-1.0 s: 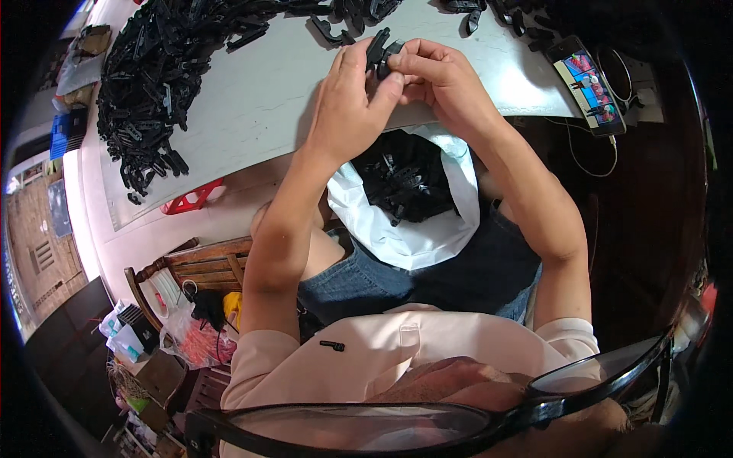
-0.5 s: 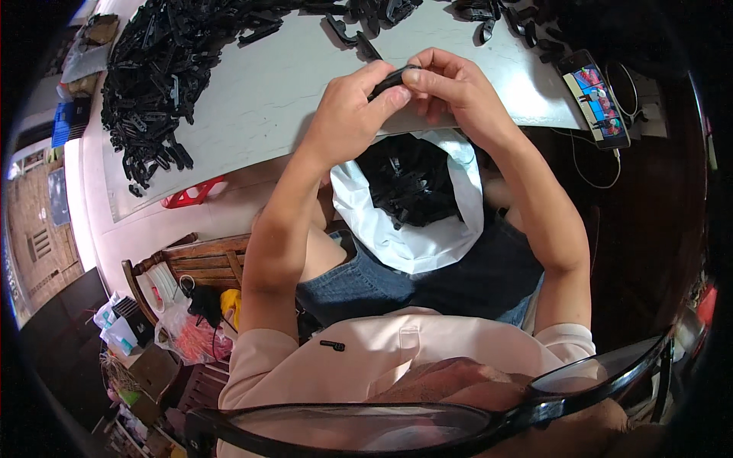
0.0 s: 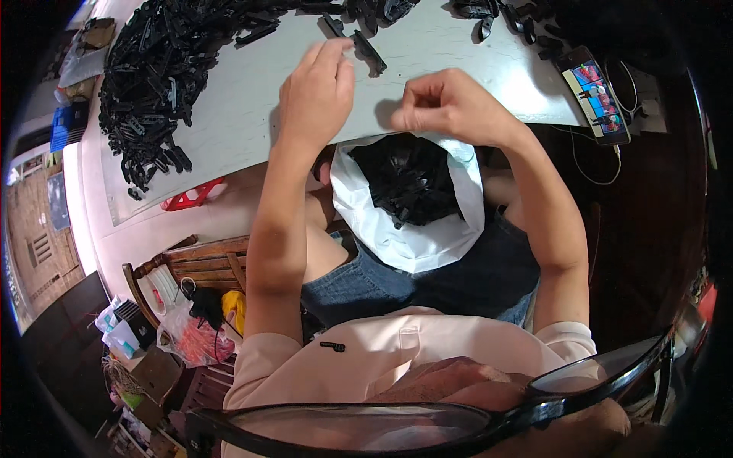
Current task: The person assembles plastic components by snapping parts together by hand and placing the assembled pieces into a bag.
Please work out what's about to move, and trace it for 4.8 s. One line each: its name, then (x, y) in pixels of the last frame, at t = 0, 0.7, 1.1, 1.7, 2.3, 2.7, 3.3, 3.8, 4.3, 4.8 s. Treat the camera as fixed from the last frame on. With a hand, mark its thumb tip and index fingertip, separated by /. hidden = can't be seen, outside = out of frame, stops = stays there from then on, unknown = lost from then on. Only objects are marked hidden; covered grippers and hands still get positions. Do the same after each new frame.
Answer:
long black plastic clip body: (369, 53) (361, 70) (386, 55) (394, 67) hidden hidden hidden hidden hidden hidden
small black plastic clip lever: (484, 30) (467, 36) (388, 74) (399, 69) hidden hidden hidden hidden hidden hidden
long black plastic clip body: (333, 27) (333, 27) (333, 27) (333, 27) (328, 30) (350, 40) (388, 56) (393, 61) (395, 100) hidden
small black plastic clip lever: hidden hidden hidden hidden hidden (453, 27) (379, 75) (386, 66) (391, 104) hidden
long black plastic clip body: hidden hidden hidden hidden hidden hidden hidden hidden (371, 18) (369, 36)
left hand: (361, 72)/(365, 53) (367, 75)/(357, 59) (367, 61)/(375, 52) (403, 74)/(399, 65) (338, 52)/(326, 39) (341, 59)/(336, 41) (365, 79)/(375, 62) (392, 77)/(383, 62) (386, 66)/(390, 72) (377, 42)/(372, 27)
right hand: (396, 119)/(413, 117) (469, 39)/(474, 29) (405, 80)/(399, 70) (412, 68)/(407, 66) (471, 18)/(479, 4) (459, 31)/(465, 21) (388, 71)/(386, 65) (398, 63)/(400, 66) (406, 85)/(407, 89) (408, 24)/(403, 5)

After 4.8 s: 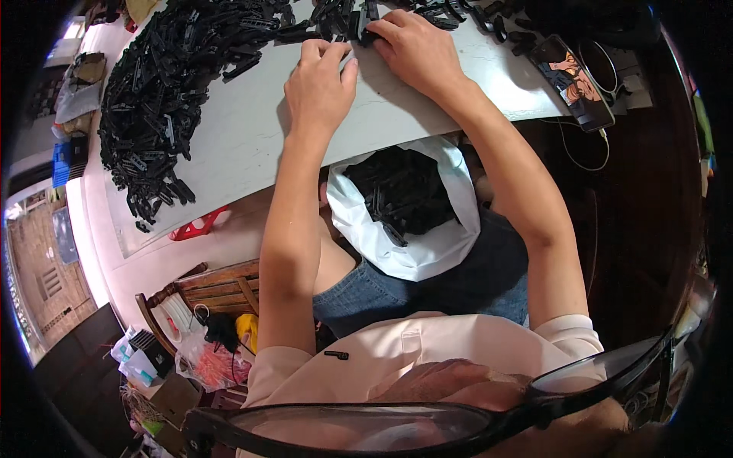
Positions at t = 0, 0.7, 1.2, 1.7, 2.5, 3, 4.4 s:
long black plastic clip body: hidden (307, 45) (307, 82) (313, 92) (361, 95) (372, 96) hidden
small black plastic clip lever: (369, 35) (392, 57) (389, 73) (393, 70) (372, 100) (377, 97) hidden
left hand: (354, 62)/(348, 48) (306, 52)/(299, 35) (311, 88)/(294, 71) (329, 115)/(318, 95) (352, 89)/(366, 86) (375, 101)/(374, 94) (288, 77)/(282, 90)
right hand: (381, 40)/(373, 23) (390, 66)/(390, 50) (393, 69)/(395, 65) (394, 72)/(397, 63) (370, 100)/(371, 98) (386, 89)/(382, 82) (395, 74)/(405, 69)

